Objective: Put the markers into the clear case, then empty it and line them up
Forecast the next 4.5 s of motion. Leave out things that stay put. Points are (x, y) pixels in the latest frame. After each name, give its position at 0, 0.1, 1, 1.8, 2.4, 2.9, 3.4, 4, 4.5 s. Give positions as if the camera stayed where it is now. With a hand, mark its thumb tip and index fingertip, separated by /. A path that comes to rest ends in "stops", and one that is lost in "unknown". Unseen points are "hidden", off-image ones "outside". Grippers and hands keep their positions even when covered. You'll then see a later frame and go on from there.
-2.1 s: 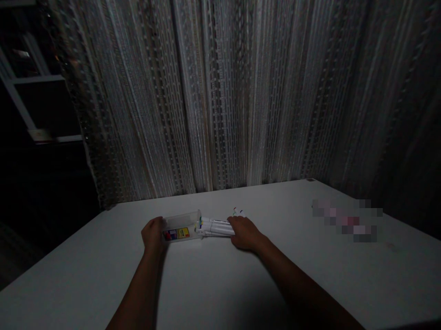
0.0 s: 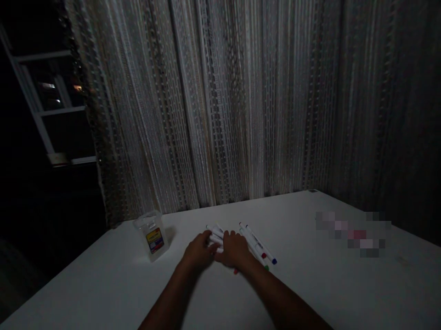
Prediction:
white marker with orange cap: (223, 256) (221, 258) (208, 266) (207, 268) (199, 259) (196, 258) (197, 258) hidden hidden
white marker with lime-yellow cap: hidden hidden (211, 259) (214, 258) (211, 258) (201, 259) (202, 257) stops
white marker with light blue cap: hidden hidden (215, 260) (218, 259) (216, 259) (217, 262) (218, 259) (203, 266) (204, 258)
right hand: (214, 255)/(226, 235) (212, 256)/(224, 236) (216, 245)/(219, 235) (210, 263)/(209, 252) (206, 269)/(206, 258) (212, 261)/(210, 258) (216, 263)/(213, 259) (210, 269)/(208, 252) (214, 262)/(212, 257)

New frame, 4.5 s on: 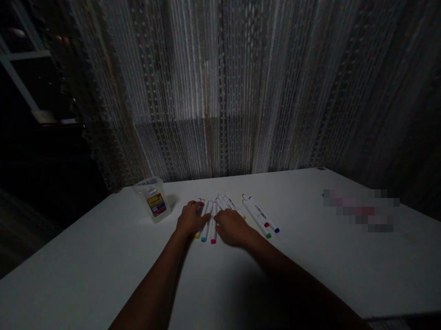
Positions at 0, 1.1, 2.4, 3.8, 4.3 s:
white marker with pink cap: (214, 224) (208, 218) (205, 217) stops
white marker with black cap: (221, 219) (213, 217) (209, 216) stops
white marker with dark green cap: hidden (225, 212) (214, 214) stops
white marker with green cap: (256, 218) (256, 218) (256, 218) (231, 219) (225, 212)
right hand: (217, 226)/(215, 222) (223, 217)/(223, 215) (220, 218)/(217, 211) (237, 216)/(231, 210) (228, 217)/(224, 212)

